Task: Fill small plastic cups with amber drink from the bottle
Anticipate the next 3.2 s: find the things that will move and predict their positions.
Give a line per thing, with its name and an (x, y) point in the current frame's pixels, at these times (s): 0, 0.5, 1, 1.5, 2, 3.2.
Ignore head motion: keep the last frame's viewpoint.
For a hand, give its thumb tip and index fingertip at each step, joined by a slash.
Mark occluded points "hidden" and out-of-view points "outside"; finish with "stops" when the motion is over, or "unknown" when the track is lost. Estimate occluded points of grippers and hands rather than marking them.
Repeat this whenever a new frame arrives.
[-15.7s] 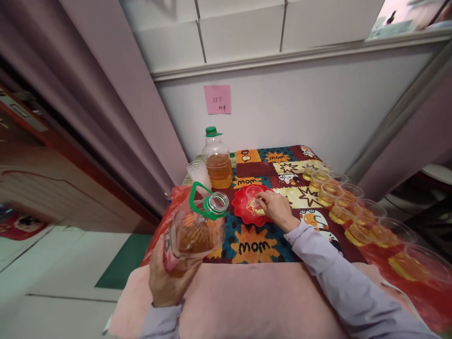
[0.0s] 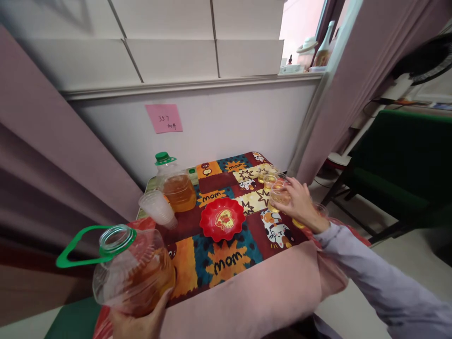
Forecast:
large clear bottle with pink label and green handle: (134, 273) (133, 276) (131, 279) (142, 279) (146, 276) (148, 277)
small clear plastic cup: (280, 193) (254, 177) (252, 177) (252, 179) stops
right hand: (272, 201)/(278, 193) (249, 180)/(255, 172) (248, 179)/(255, 173) (216, 178)/(216, 176) (154, 215)/(155, 213) (154, 206)/(157, 205)

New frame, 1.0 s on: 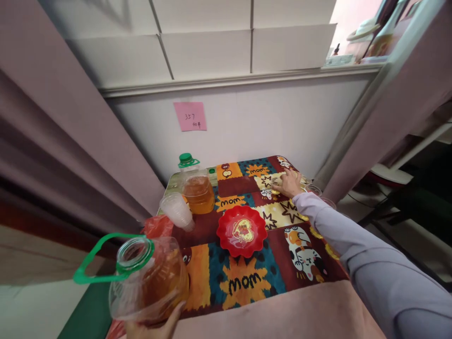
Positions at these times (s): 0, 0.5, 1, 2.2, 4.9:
large clear bottle with pink label and green handle: (148, 281) (159, 282) (162, 278) (164, 279) (187, 266)
small clear plastic cup: hidden hidden (169, 214) (170, 211) (248, 234)
left hand: (180, 295)/(153, 290) (180, 301)/(143, 299) (182, 304)/(143, 294) (182, 304)/(142, 296) (160, 284)/(170, 270)
right hand: (272, 186)/(280, 180) (240, 184)/(240, 181) (174, 217)/(176, 214) (175, 208)/(178, 207) (202, 279)/(204, 231)

